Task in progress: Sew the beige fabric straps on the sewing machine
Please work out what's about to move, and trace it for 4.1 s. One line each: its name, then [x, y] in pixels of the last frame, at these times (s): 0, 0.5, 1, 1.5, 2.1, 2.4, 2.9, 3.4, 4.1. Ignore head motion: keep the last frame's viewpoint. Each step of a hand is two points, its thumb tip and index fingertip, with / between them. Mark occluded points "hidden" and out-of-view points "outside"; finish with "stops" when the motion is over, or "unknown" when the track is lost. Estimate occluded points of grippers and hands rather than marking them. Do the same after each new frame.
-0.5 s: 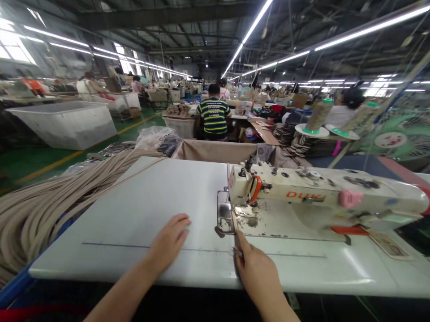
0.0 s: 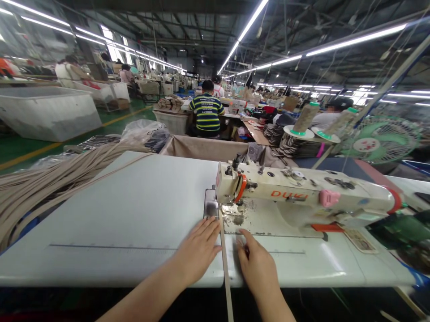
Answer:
beige fabric strap: [224, 246] [222, 238] [221, 227] [220, 220] hidden hidden hidden [207, 176] [202, 174]
left hand: [222, 245]/[224, 223] [226, 252]/[224, 221] [226, 252]/[224, 222] [225, 250]/[221, 221] [220, 229]/[221, 212] [217, 226]/[221, 212] [219, 200]/[225, 198] [216, 203]/[218, 200] [212, 200]/[214, 200]
right hand: [241, 242]/[239, 230] [246, 246]/[242, 236] stops

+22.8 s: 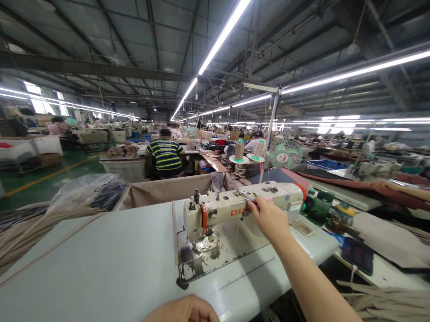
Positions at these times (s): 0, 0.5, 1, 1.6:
small metal bobbin: hidden hidden [191, 262] [186, 255]
pink thread snips: [248, 202] [248, 206] [215, 298] [212, 305]
right hand: [251, 202]/[255, 206] [248, 206]/[251, 213] [217, 294]/[226, 311] [215, 300]/[226, 320]

